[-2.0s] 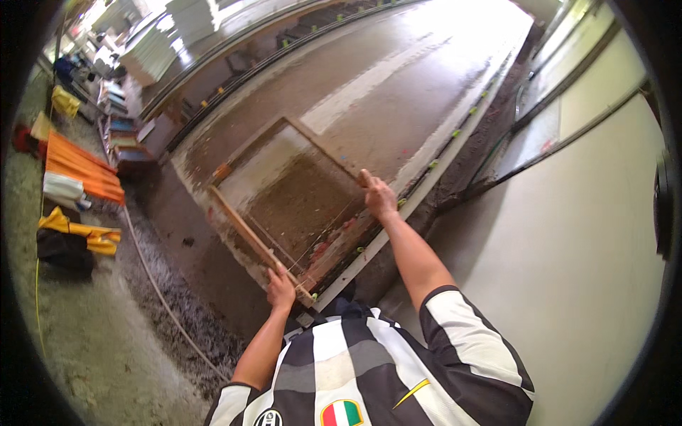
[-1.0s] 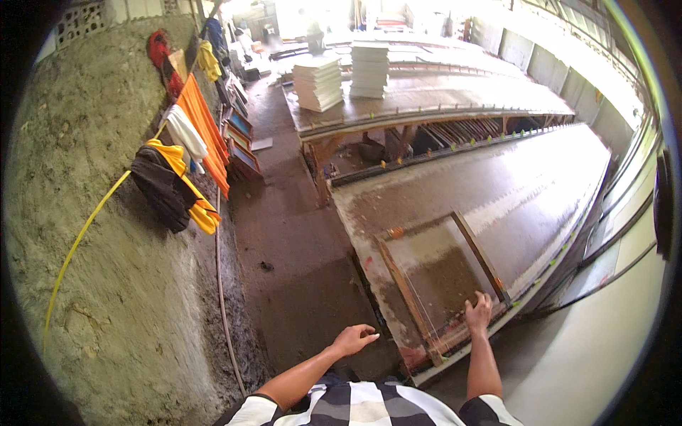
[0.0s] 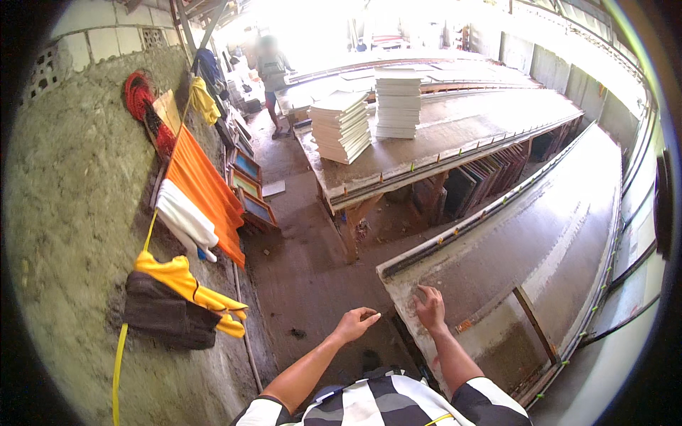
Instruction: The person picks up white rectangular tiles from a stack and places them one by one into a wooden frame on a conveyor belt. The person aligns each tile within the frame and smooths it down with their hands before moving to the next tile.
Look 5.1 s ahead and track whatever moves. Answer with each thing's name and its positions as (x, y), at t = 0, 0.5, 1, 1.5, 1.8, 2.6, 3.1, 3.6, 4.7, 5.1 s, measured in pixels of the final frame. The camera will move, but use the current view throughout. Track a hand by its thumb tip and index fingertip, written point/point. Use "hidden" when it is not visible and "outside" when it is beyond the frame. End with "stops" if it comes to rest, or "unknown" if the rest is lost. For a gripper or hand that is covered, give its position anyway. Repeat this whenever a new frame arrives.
small stack of white tiles: (339, 106) (339, 106) (339, 106) (342, 110) (342, 108) (347, 130) (407, 185) (490, 302) (558, 340) (568, 319)
white rectangular tile: hidden hidden hidden (344, 110) (343, 108) (350, 134) (412, 191) (489, 302) (554, 338) (566, 317)
left hand: (378, 316)/(373, 314) (351, 221)/(350, 223) (319, 134)/(321, 139) (323, 115)/(320, 123) (322, 110)/(319, 116) (316, 146)/(324, 145) (363, 199)/(378, 196) (433, 312)/(444, 300) (532, 362)/(524, 343) (551, 337)/(540, 320)
right hand: (415, 298)/(421, 287) (373, 205)/(379, 197) (350, 136)/(359, 146) (347, 116)/(348, 126) (345, 120)/(345, 127) (353, 158)/(368, 151) (407, 232)/(430, 224) (489, 358)/(497, 349) (553, 368)/(554, 362) (569, 341)/(565, 337)

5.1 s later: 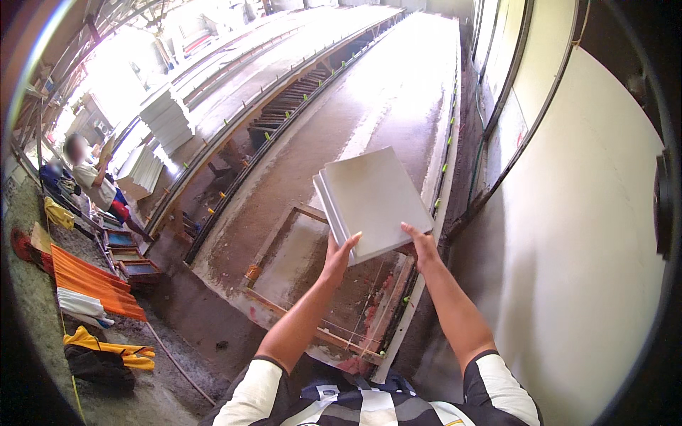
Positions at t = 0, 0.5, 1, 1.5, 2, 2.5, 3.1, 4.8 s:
small stack of white tiles: (373, 206) (355, 168) (349, 167) (343, 166) (343, 166) (344, 167) (338, 167) (333, 167)
white rectangular tile: (377, 202) (359, 165) (353, 164) (347, 162) (347, 162) (348, 163) (341, 163) (353, 172)
left hand: (357, 236)/(344, 224) (343, 190)/(334, 187) (337, 183)/(325, 183) (346, 188)/(329, 191) (339, 186)/(343, 196) (336, 181)/(331, 197) (326, 185)/(314, 189) (318, 201)/(319, 206)
right hand: (403, 225)/(407, 220) (382, 180)/(389, 181) (373, 176)/(376, 181) (371, 165)/(380, 168) (362, 187)/(381, 187) (382, 163)/(395, 162) (366, 182)/(376, 181) (374, 189)/(386, 195)

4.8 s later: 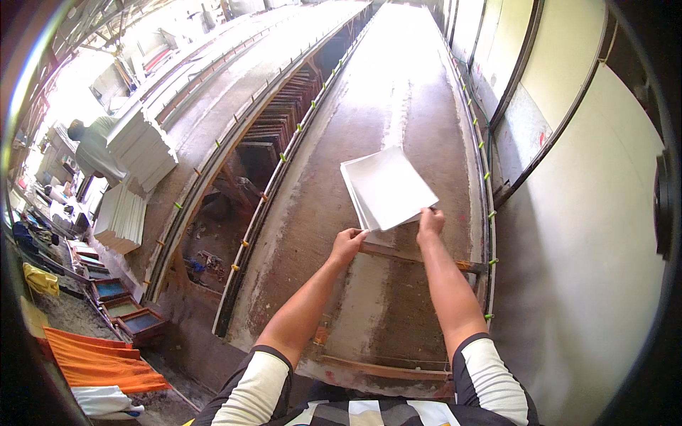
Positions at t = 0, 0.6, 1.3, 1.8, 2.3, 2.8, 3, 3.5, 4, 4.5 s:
white rectangular tile: (391, 189) (406, 184) (377, 245) (372, 334) (275, 312) (153, 287) (141, 270) (122, 224) (131, 210) (135, 207)
left hand: (367, 231)/(365, 235) (361, 224)/(361, 229) (325, 240)/(335, 242) (332, 325)/(337, 325) (231, 326)/(245, 327) (131, 296)/(142, 307) (121, 278)/(130, 288) (107, 223)/(105, 228) (124, 200)/(125, 199) (130, 192)/(131, 186)
right hand: (419, 206)/(429, 210) (434, 205)/(449, 203) (434, 237)/(437, 231) (422, 319)/(426, 316) (330, 298)/(332, 299) (165, 283)/(175, 273) (151, 264)/(161, 253) (130, 232)/(139, 222) (124, 227)/(136, 224) (125, 229)/(138, 230)

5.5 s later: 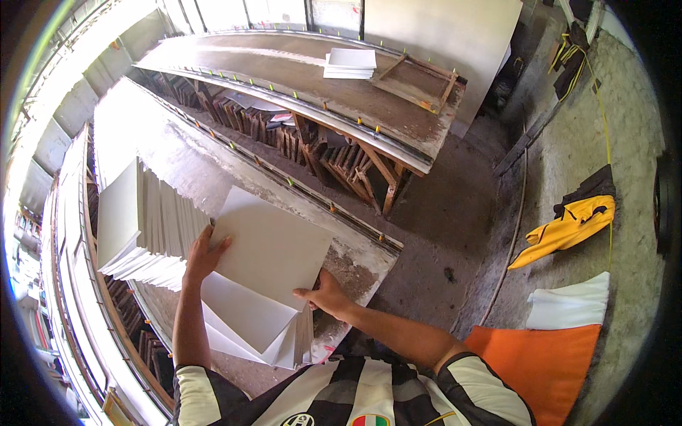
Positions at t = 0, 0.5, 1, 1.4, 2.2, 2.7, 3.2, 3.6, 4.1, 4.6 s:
white rectangular tile: (271, 248) (270, 250) (265, 260) (258, 279) (261, 284) (260, 292) (263, 289) (265, 285) (358, 214) (398, 145)
white rectangular tile: (249, 307) (249, 308) (243, 311) (243, 322) (251, 309) (254, 305) (256, 304) (270, 290) (382, 205) hidden
left hand: (230, 240)/(217, 229) (229, 240)/(221, 229) (226, 252)/(223, 234) (221, 272)/(215, 255) (226, 269)/(217, 248) (218, 286)/(200, 275) (222, 304)/(203, 302) (217, 307)/(193, 305) (320, 248)/(310, 238) (379, 164)/(363, 157)
right hand: (294, 290)/(300, 277) (296, 287)/(299, 279) (301, 265)/(319, 237) (293, 281)/(302, 263) (294, 305)/(297, 280) (300, 301)/(306, 282) (291, 301)/(296, 295) (298, 286)/(305, 270) (396, 189)/(396, 173) (425, 137)/(425, 139)

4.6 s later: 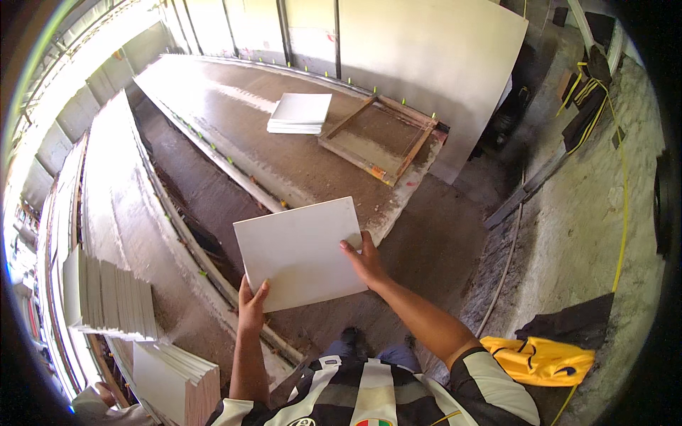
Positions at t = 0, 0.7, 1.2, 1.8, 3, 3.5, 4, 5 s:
small stack of white tiles: (299, 113) (299, 113) (299, 113) (299, 113) (299, 113) (299, 113) (299, 113) (291, 125)
white rectangular tile: (302, 253) (392, 160) (388, 117) (392, 120) (392, 129) (363, 128) (299, 133) hidden
white rectangular tile: hidden hidden hidden hidden (395, 130) (386, 140) (355, 136) (300, 138)
left hand: (266, 283)/(258, 266) (370, 181)/(367, 180) (372, 149)/(373, 144) (411, 136)/(403, 137) (412, 137)/(400, 145) (397, 139)/(387, 146) (374, 133)/(365, 146) (298, 140)/(300, 150)
right hand: (341, 243)/(352, 235) (420, 152)/(422, 144) (409, 108)/(408, 109) (401, 105)/(393, 104) (382, 116)/(371, 120) (353, 112)/(344, 113) (304, 119)/(298, 119) (299, 127)/(292, 136)

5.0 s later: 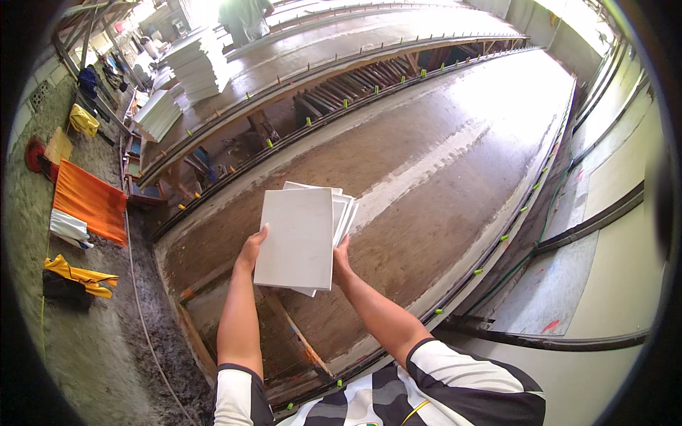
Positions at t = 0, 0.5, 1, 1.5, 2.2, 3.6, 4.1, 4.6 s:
small stack of white tiles: (325, 229) (409, 178) (439, 150) (425, 159) stops
white rectangular tile: (295, 237) (388, 181) (393, 173) (327, 237) (293, 307) (260, 330) (259, 334) (256, 337)
left hand: (266, 227)/(278, 233) (360, 167)/(365, 175) (362, 171)/(369, 183) (246, 277)/(253, 278) (234, 392)/(232, 386) (231, 362)/(213, 352) (242, 364)/(212, 352) (243, 365)/(211, 353)
right hand: (322, 241)/(341, 235) (412, 185)/(427, 184) (441, 158)/(443, 155) (360, 220)/(358, 215) (316, 295)/(314, 293) (268, 312)/(272, 305) (267, 316)/(274, 306) (266, 324)/(272, 309)

